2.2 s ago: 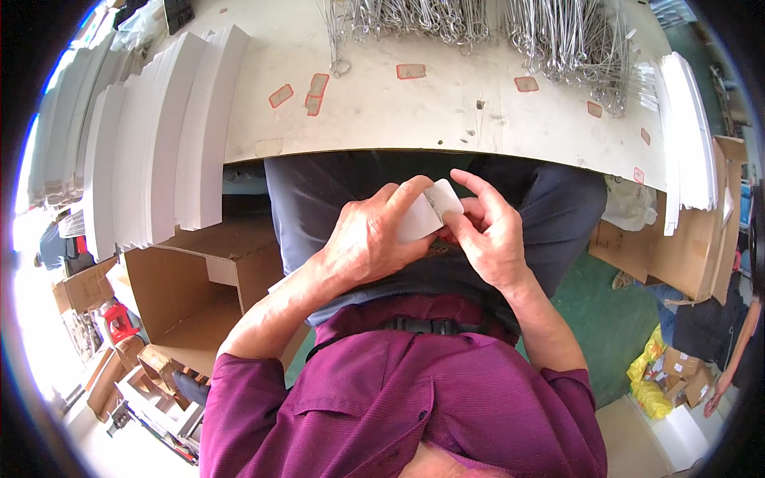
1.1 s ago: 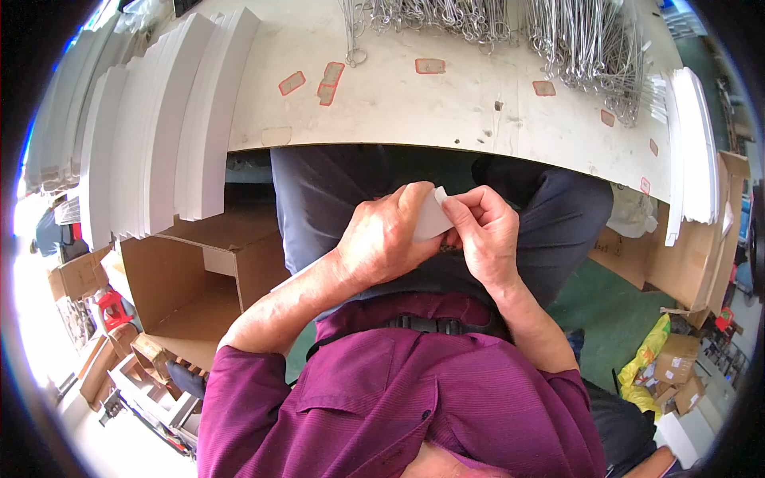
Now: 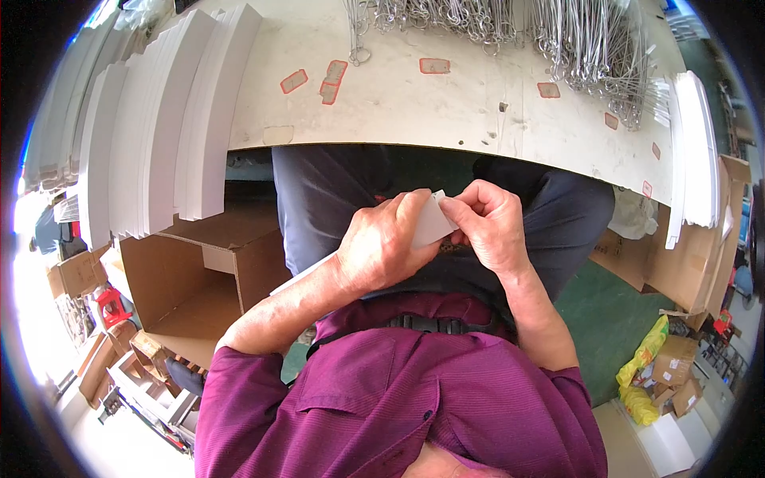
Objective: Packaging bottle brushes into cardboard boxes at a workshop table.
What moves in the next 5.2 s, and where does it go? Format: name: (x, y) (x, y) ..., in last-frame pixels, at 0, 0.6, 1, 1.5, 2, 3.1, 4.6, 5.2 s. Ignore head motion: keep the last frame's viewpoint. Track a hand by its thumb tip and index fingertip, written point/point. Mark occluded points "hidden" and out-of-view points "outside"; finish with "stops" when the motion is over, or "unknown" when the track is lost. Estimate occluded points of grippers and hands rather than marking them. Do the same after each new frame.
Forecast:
long white cardboard box: (385, 238) (386, 237) (390, 228) (332, 220) (108, 143) hidden hidden hidden
long white cardboard box: hidden hidden hidden hidden hidden (671, 159) (439, 130) (421, 126)
left hand: (434, 237)/(428, 193) (431, 230)/(420, 186) (424, 227)/(418, 185) (340, 225)/(331, 196) (118, 125)/(113, 114) (357, 96)/(354, 74) (467, 181)/(512, 120) (457, 157)/(485, 106)
right hand: (445, 199)/(452, 211) (437, 217)/(436, 196) (427, 218)/(426, 183) (445, 160)/(435, 135) (462, 123)/(456, 122) (657, 220)/(672, 227) (526, 212)/(557, 153) (521, 173)/(556, 139)

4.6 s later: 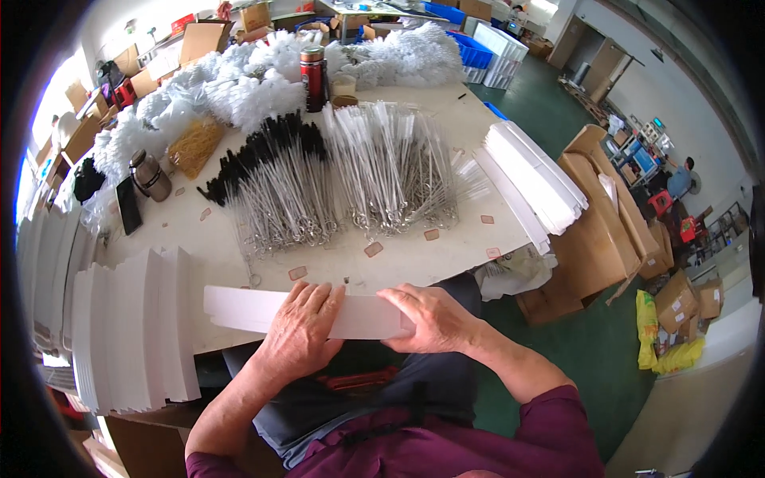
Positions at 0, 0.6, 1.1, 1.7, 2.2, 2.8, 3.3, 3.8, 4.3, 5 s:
long white cardboard box: (308, 313) (301, 314) (295, 325) (299, 326) (304, 330) (302, 333) (310, 316) (324, 297) (319, 285) (327, 298)
left hand: (341, 335)/(343, 288) (336, 323)/(334, 285) (331, 332)/(329, 298) (333, 334)/(333, 295) (336, 339)/(337, 302) (347, 335)/(344, 302) (322, 330)/(315, 296) (296, 323)/(291, 283) (294, 306)/(290, 276) (280, 340)/(258, 294)
right hand: (390, 335)/(385, 289) (378, 313)/(386, 279) (365, 318)/(377, 294) (382, 307)/(376, 302) (389, 304)/(377, 312) (364, 334)/(354, 293) (359, 321)/(348, 289) (342, 314)/(336, 277) (337, 301)/(328, 273) (385, 301)/(380, 262)

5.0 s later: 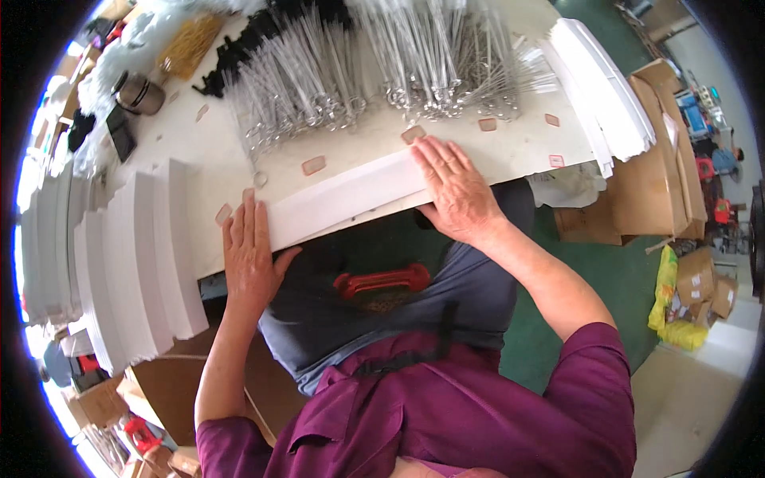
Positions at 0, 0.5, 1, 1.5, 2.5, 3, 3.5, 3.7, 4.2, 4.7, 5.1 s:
long white cardboard box: (344, 197) (317, 256) (324, 268) (329, 294) (338, 320) (347, 321) (348, 322) (345, 320) (343, 319) (322, 266) (287, 212)
left hand: (291, 249)/(260, 200) (329, 270)/(315, 224) (352, 281)/(329, 247) (366, 287)/(347, 236) (376, 290)/(355, 248) (379, 294)/(361, 260) (378, 297)/(359, 261) (377, 293)/(357, 256) (369, 291)/(349, 256) (336, 283)/(316, 243) (290, 213)/(269, 187)
right hand: (415, 200)/(411, 152) (403, 231)/(384, 208) (391, 248)/(391, 214) (377, 265)/(378, 258) (372, 274)/(367, 251) (377, 264)/(379, 267) (377, 263)/(382, 270) (374, 270)/(372, 261) (364, 289)/(359, 253) (397, 215)/(395, 187) (354, 202)/(355, 160)

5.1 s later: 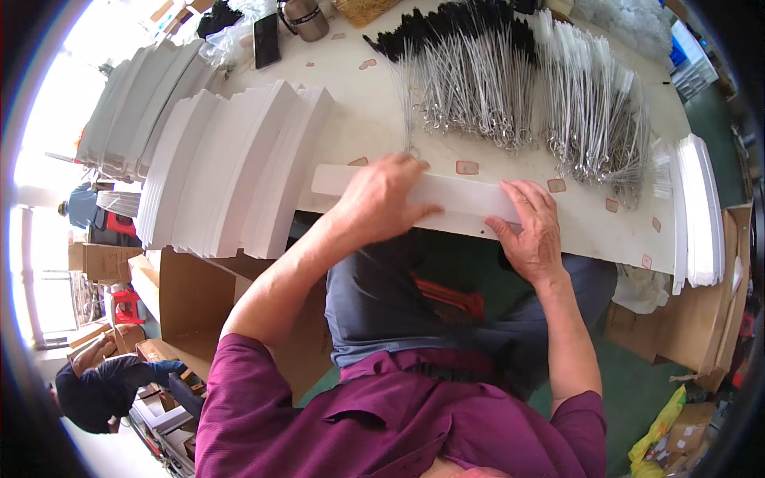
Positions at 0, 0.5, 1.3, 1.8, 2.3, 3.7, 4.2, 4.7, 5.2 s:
long white cardboard box: (418, 194) (409, 190) (407, 183) stops
bunch of black-bristled wire brushes: hidden (403, 94) (382, 83) (417, 96) (477, 150) (504, 173) (533, 169) (618, 186) (625, 223)
left hand: (429, 197)/(419, 163) (402, 138)/(393, 139) (381, 120)/(391, 124) (378, 184)/(383, 179) (428, 227)/(443, 233) (423, 255)/(439, 268) (461, 268)/(461, 277) (434, 190)/(435, 195) (547, 162)/(537, 154)
right hand: (488, 218)/(506, 182) (477, 216)/(496, 181) (416, 135)/(416, 104) (436, 89)/(406, 101) (494, 99)/(459, 105) (530, 124)/(481, 130) (560, 134)/(512, 130) (624, 181)/(596, 176) (629, 215)/(613, 212)

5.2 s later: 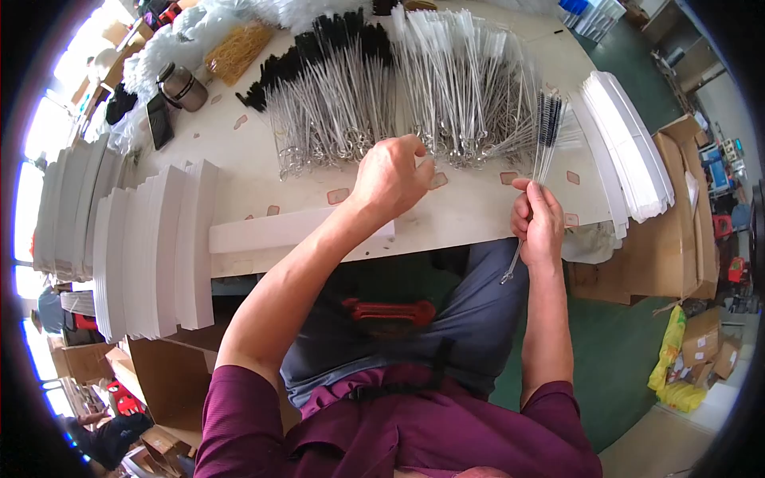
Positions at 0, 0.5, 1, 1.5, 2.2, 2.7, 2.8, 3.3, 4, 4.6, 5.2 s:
long white cardboard box: (301, 228) (301, 228) (301, 228) (301, 228) (301, 228) (301, 228) (301, 228) (301, 228) (301, 228) (302, 218) (239, 201)
bunch of black-bristled wire brushes: (534, 191) (536, 198) (537, 197) (536, 166) (535, 151) (468, 139) (421, 155) (403, 221) (418, 245) (462, 254) (373, 300)
bunch of white-bristled wire brushes: hidden (505, 131) (513, 127) (538, 92) (366, 136) (426, 233) (397, 201) (395, 236) (424, 249) (468, 263) (392, 309)
left hand: (426, 161)/(415, 156) (472, 156)/(466, 144) (482, 135)/(473, 136) (490, 63)/(490, 62) outside outside/(412, 1) (391, 33)/(412, 36) (322, 116)/(330, 117) (349, 253)/(348, 217) (291, 254)/(277, 233) (218, 176)/(243, 162)
right hand: (536, 182)/(517, 185) (536, 187)/(518, 188) (536, 188)/(518, 188) (545, 142)/(534, 142) (540, 131)/(529, 134) (471, 125)/(435, 160) (424, 159)/(392, 190) (416, 235)/(391, 259) (432, 261)/(422, 286) (471, 270)/(458, 297) (403, 319)/(410, 347)

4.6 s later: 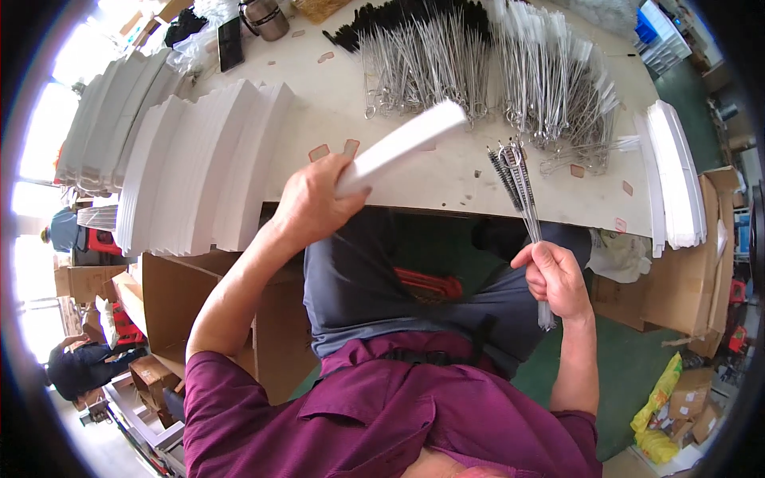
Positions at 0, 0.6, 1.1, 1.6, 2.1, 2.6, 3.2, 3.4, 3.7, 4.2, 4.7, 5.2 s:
long white cardboard box: (380, 158) (321, 125) (325, 139) (305, 147) (301, 153) (299, 163) (311, 163) (334, 169) (341, 172) (361, 254) (366, 262) (372, 268)
bunch of black-bristled wire brushes: (531, 227) (437, 252) (446, 248) (433, 255) (428, 257) (427, 261) (427, 257) (426, 247) (429, 248) (434, 249) (439, 250) hidden
bunch of white-bristled wire brushes: (534, 237) (454, 266) (462, 262) (448, 269) (439, 269) (440, 274) (441, 269) (435, 253) (442, 250) (466, 267) (455, 247) (445, 251)
left hand: (362, 191)/(349, 167) (311, 92)/(334, 89) (310, 104)/(341, 101) (295, 126)/(325, 120) (293, 135)/(319, 128) (286, 142)/(311, 135) (300, 144)/(329, 138) (322, 149)/(353, 144) (332, 164)/(367, 160) (414, 284)/(430, 234) (404, 268)/(407, 227) (413, 272)/(414, 233)
right hand: (537, 243)/(517, 268) (466, 276)/(461, 309) (469, 266)/(468, 298) (449, 274)/(449, 302) (442, 276)/(448, 296) (445, 280)/(452, 297) (444, 272)/(451, 296) (425, 252)/(425, 265) (411, 232)/(415, 229) (442, 280)/(452, 265) (522, 206)/(523, 209) (480, 219)/(467, 218)

